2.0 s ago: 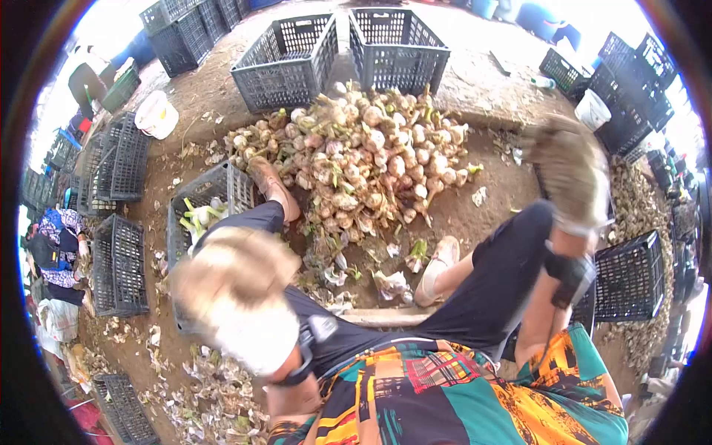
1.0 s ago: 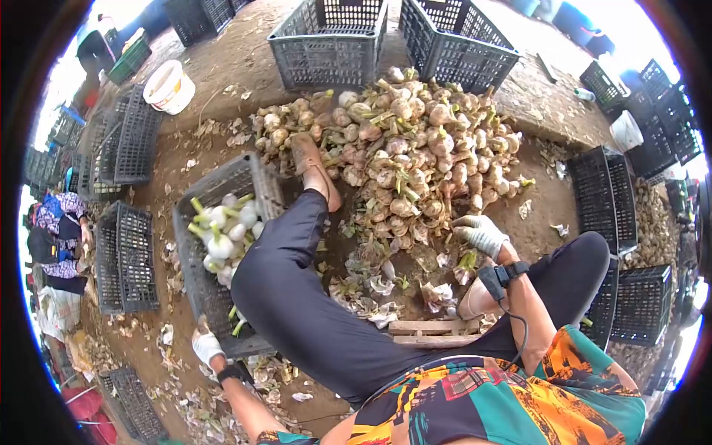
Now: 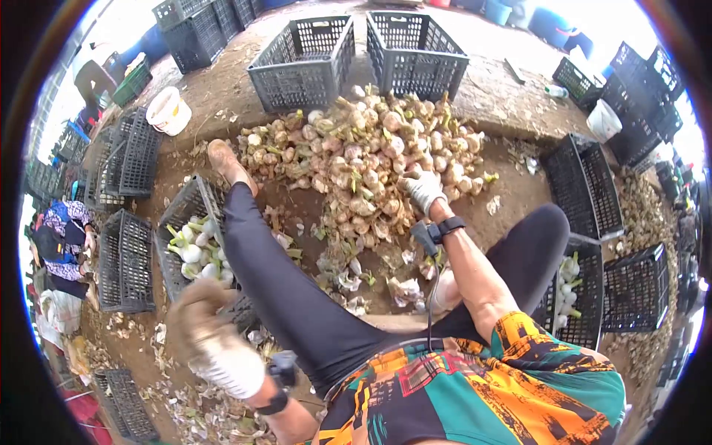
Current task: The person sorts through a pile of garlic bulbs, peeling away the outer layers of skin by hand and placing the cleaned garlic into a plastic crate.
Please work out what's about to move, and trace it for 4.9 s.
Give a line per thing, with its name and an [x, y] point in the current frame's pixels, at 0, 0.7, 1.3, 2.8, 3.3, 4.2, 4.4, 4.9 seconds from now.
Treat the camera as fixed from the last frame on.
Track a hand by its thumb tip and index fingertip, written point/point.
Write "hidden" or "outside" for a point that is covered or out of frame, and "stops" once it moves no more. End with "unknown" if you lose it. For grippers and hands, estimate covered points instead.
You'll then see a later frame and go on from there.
garlic bulb: [409, 178] [381, 218] [393, 230] [372, 234] [377, 249] [372, 240] [373, 242] [346, 238]
left hand: [196, 309]/[205, 285] [385, 223]/[375, 205] [399, 235]/[385, 216] [357, 222]/[371, 222] [368, 232]/[370, 233] [369, 235]/[365, 228] [356, 227]/[362, 228] [327, 221]/[338, 222]
right hand: [400, 178]/[405, 174] [400, 206]/[396, 209] [408, 224]/[403, 223] [405, 240]/[408, 240] [394, 242]/[388, 235] [392, 244]/[388, 230] [389, 255]/[385, 253] [387, 294]/[389, 290]

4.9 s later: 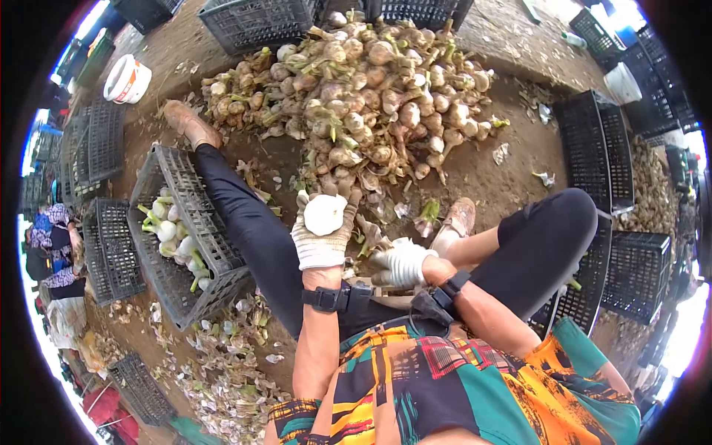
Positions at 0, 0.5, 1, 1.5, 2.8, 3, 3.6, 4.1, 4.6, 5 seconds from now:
garlic bulb: [324, 215] [197, 219] hidden hidden hidden hidden hidden hidden hidden hidden
garlic bulb: hidden hidden [414, 141] [406, 186] [376, 220] [363, 222] [369, 217] [383, 243] [349, 221] [354, 227]
left hand: [298, 195]/[312, 197] [179, 215]/[178, 212] [341, 195]/[351, 196] [374, 202]/[374, 181] [367, 212]/[375, 200] [333, 203]/[369, 213] [355, 205]/[353, 193] [358, 221]/[374, 213] [325, 214]/[337, 197] [336, 208]/[346, 208]
right hand: [377, 272]/[380, 265] [384, 152]/[384, 137] [405, 143]/[408, 141] [407, 209]/[405, 190] [396, 217]/[388, 206] [386, 214]/[379, 204] [398, 221]/[392, 217] [408, 204]/[406, 196] [394, 212]/[387, 201] [377, 217]/[373, 209]

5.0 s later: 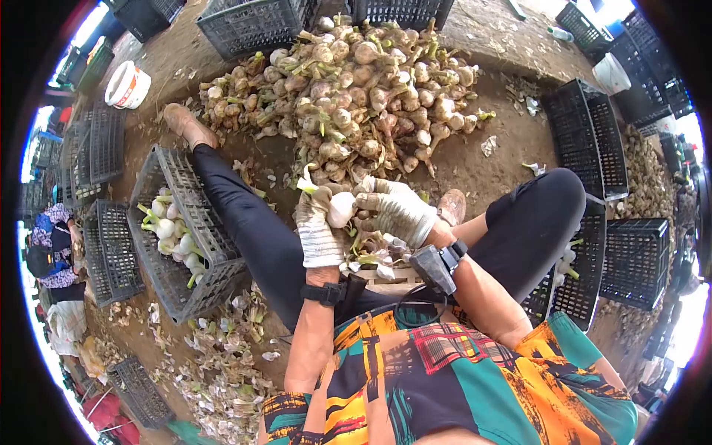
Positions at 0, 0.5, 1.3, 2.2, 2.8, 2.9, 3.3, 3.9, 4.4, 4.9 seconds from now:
garlic bulb: [339, 208] [348, 201] [347, 201] [356, 247] hidden hidden hidden hidden hidden hidden
garlic bulb: hidden hidden hidden hidden [359, 149] [352, 162] [374, 197] [369, 205] [365, 210] [358, 206]
left hand: [322, 190]/[332, 190] [331, 183]/[332, 179] [318, 187]/[328, 185] [337, 215]/[349, 212] [292, 185]/[310, 188] [319, 183]/[341, 182] [371, 193]/[373, 177] [369, 199]/[361, 190] [349, 203]/[355, 195] [335, 193]/[355, 199]
right hand: [361, 198]/[358, 192] [366, 205]/[361, 190] [365, 201]/[369, 193] [393, 189]/[389, 184] [361, 156]/[356, 143] [362, 174]/[350, 151] [391, 181]/[383, 176] [388, 198]/[384, 196] [384, 194]/[375, 192] [378, 199]/[374, 196]

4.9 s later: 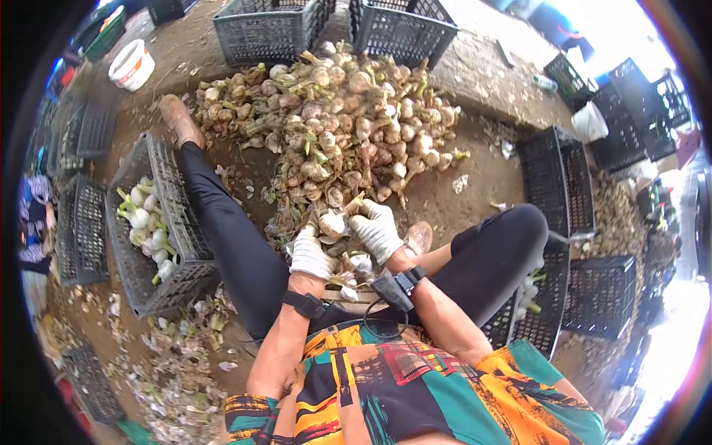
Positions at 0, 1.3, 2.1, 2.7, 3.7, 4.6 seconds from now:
garlic bulb: [333, 224] [341, 223] [332, 233] [312, 226] [314, 223] [320, 229]
left hand: [313, 209]/[330, 217] [333, 208]/[342, 212] [316, 210]/[322, 212] [301, 205]/[317, 207] [290, 205]/[305, 206] [308, 195]/[329, 204]
right hand: [352, 219]/[348, 215] [354, 217]/[351, 214] [350, 224]/[344, 218] [338, 224]/[338, 213] [351, 235]/[345, 216] [370, 241]/[368, 208]

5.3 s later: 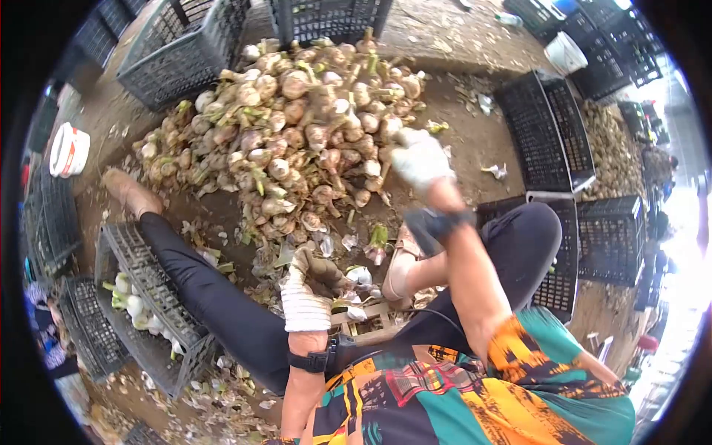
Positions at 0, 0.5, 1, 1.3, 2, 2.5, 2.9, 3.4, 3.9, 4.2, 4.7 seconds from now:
garlic bulb: hidden [322, 209] [338, 272] [334, 279] [328, 276] [314, 276] [311, 277] [305, 279] [296, 283] [290, 288] [433, 221]
left hand: [295, 253]/[317, 262] [313, 256]/[322, 247] [338, 271]/[331, 247] [334, 277]/[329, 257] [340, 284]/[322, 264] [288, 259]/[316, 265] [311, 268]/[299, 253] [296, 265]/[302, 257] [263, 273]/[280, 261] [258, 277]/[276, 273] [288, 260]/[309, 250]
right hand: [398, 156]/[399, 146] [334, 214]/[335, 200] [349, 259]/[348, 260] [344, 271]/[338, 258] [347, 276]/[344, 264] [329, 265]/[320, 254] [340, 290]/[329, 279] [326, 299]/[324, 292] [336, 265]/[325, 240] [328, 272]/[314, 246] [437, 238]/[442, 201]

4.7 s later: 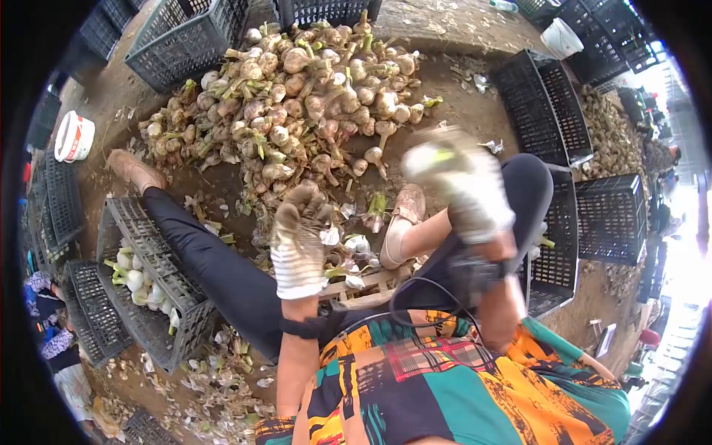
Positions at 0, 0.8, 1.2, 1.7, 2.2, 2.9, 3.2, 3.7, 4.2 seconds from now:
garlic bulb: [374, 156] [374, 156] [368, 147] [309, 198] [314, 221] [313, 212] [313, 225] [311, 220] [316, 214]
left hand: [285, 206]/[305, 199] [287, 215]/[296, 217] [280, 233]/[288, 236] [300, 210]/[291, 196] [308, 235]/[305, 216] [313, 225]/[306, 211] [287, 222]/[316, 232] [301, 228]/[301, 221] [316, 226]/[306, 212]
right hand: [428, 178]/[431, 145] [359, 144]/[365, 155] [357, 146]/[365, 146] [327, 180]/[322, 179] [329, 216]/[321, 212] [338, 217]/[329, 209] [334, 222]/[320, 215] [326, 218]/[320, 214] [335, 220]/[327, 211]

